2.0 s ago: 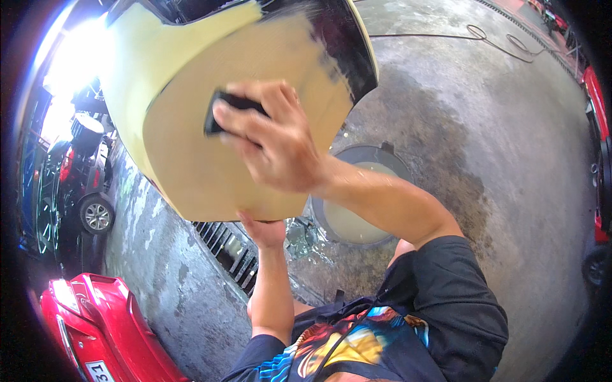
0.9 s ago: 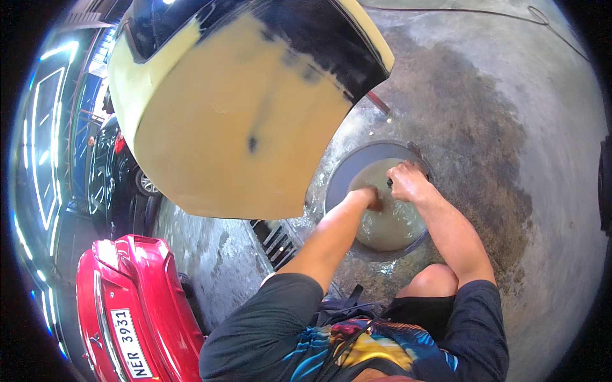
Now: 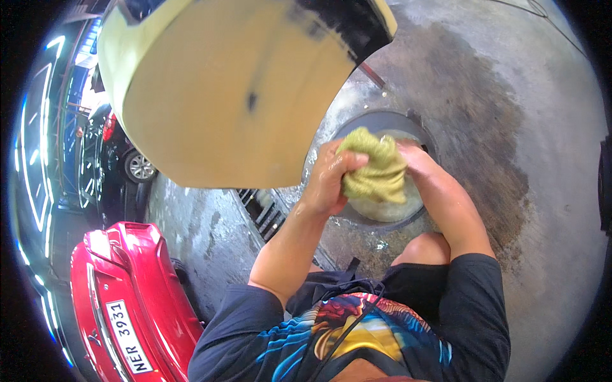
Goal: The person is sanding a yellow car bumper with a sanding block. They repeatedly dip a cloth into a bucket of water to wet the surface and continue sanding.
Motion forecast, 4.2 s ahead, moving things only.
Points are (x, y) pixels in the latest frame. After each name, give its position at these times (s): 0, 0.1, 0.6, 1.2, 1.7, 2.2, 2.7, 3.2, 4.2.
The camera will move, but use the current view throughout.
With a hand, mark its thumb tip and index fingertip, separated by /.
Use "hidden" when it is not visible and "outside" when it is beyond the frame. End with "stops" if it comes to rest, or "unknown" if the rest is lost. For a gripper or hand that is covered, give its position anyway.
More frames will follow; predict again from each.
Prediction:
yellow-green cloth: (375, 166) (389, 161) (415, 164) (352, 118) (251, 64) (248, 98) (248, 128) (345, 25) (391, 200)
left hand: (364, 157)/(378, 155) (388, 156)/(396, 150) (424, 180)/(415, 155) outside (245, 65)/(238, 41) outside (267, 150)/(265, 146) (328, 2)/outside (384, 209)/(393, 188)
right hand: (397, 167)/(393, 159) (398, 169)/(393, 161) (410, 166)/(403, 154) (404, 160)/(393, 151) stops

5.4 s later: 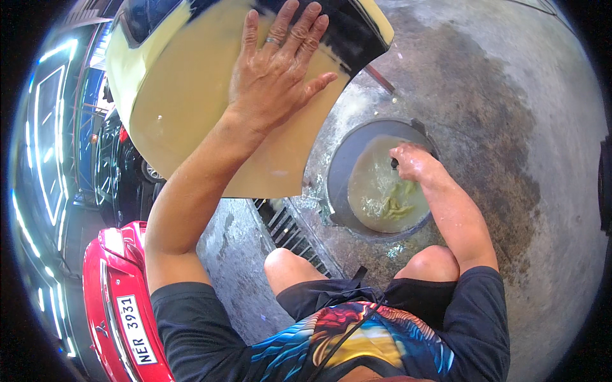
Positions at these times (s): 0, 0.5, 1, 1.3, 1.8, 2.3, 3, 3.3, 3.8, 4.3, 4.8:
left hand: (330, 77)/(324, 20) (308, 115)/(299, 54) (307, 61)/(295, 5) (298, 77)/(283, 19) (298, 90)/(283, 32) (299, 70)/(287, 14) (286, 93)/(271, 38) (286, 50)/(270, 6) (294, 74)/(277, 16) (296, 63)/(284, 5) (313, 101)/(307, 43)

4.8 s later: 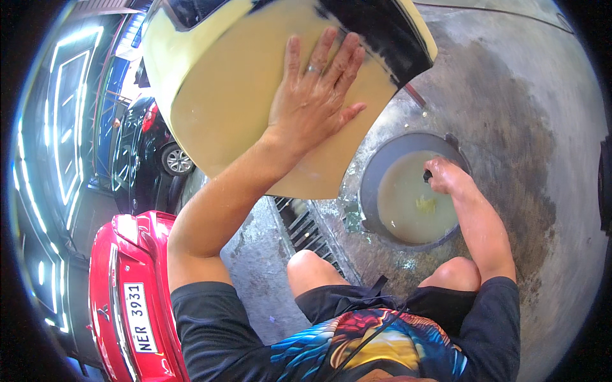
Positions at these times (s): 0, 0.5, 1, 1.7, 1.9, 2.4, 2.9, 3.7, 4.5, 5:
left hand: (360, 108)/(360, 51) (335, 170)/(338, 122) (357, 148)/(357, 97) (334, 184)/(327, 138) (331, 197)/(320, 156) (334, 213)/(315, 178) (346, 231)/(322, 200) (402, 220)/(403, 202) (281, 378)/outside (326, 228)/(331, 223)
right hand: (438, 180)/(429, 173) (435, 180)/(425, 173) (434, 181)/(425, 172) (435, 180)/(428, 172) (437, 179)/(428, 172) (437, 181)/(429, 173) (439, 179)/(429, 171) (438, 187)/(430, 180) (434, 187)/(428, 179) (424, 179)/(419, 166)

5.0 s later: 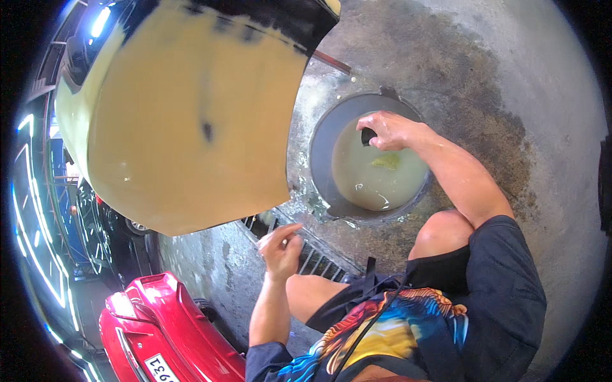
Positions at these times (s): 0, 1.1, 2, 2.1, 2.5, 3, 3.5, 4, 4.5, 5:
black sanding block: (370, 135) (299, 43) (294, 36) (296, 31) (300, 29) (306, 26) (312, 23) (302, 31) (298, 44) (291, 65)
left hand: (293, 232)/(296, 225) (265, 200)/(261, 188) (267, 207)/(263, 204) (267, 206)/(264, 203) (261, 204)/(261, 200) (259, 206)/(258, 196) (261, 208)/(255, 186) (263, 213)/(256, 191) (263, 211)/(257, 190) (262, 215)/(257, 196)
right hand: (374, 142)/(364, 132) (295, 37)/(292, 15) (293, 30)/(288, 6) (294, 27)/(290, 3) (294, 27)/(292, 2) (290, 25)/(282, 3) (288, 25)/(283, 1) (304, 29)/(303, 8) (294, 39)/(289, 16) (289, 55)/(284, 34)

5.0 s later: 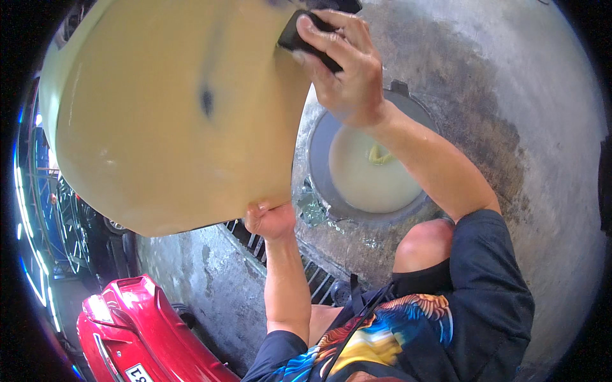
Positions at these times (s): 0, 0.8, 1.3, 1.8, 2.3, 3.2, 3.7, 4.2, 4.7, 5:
black sanding block: (311, 40) (313, 13) (327, 10) (340, 3) (321, 12) (348, 2) (324, 3) (320, 40) (323, 53) (326, 26)
left hand: (254, 215)/(250, 193) (258, 211)/(253, 184) (256, 209)/(251, 182) (253, 211)/(246, 182) (255, 209)/(250, 179) (256, 209)/(251, 178) (258, 207)/(251, 182) (258, 207)/(247, 176) stops
right hand: (310, 30)/(310, 5) (315, 2)/outside (319, 14)/outside (318, 8)/outside (307, 22)/outside (308, 11)/outside (310, 19)/outside (313, 44)/(314, 15) (317, 51)/(322, 21) (318, 27)/(324, 1)

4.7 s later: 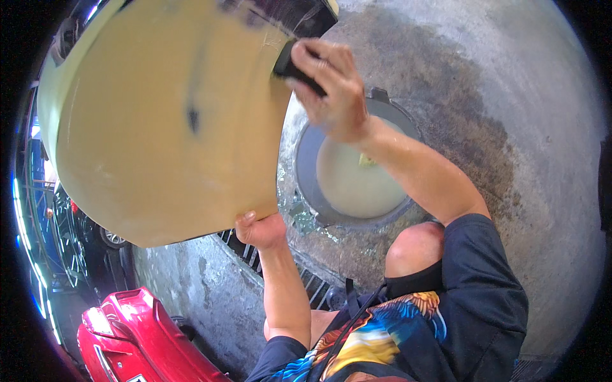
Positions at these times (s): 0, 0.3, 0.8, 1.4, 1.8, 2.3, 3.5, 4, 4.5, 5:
black sanding block: (301, 67) (303, 41) (297, 19) (282, 12) (279, 11) (302, 24) (313, 30) (277, 8) (341, 35) (315, 29)
right hand: (296, 65)/(299, 37) (296, 42)/(300, 17) (289, 34)/(291, 8) (290, 29)/outside (287, 27)/outside (293, 37)/(295, 9) (293, 41)/(292, 16) (283, 28)/outside (327, 50)/(336, 22) (305, 52)/(307, 28)

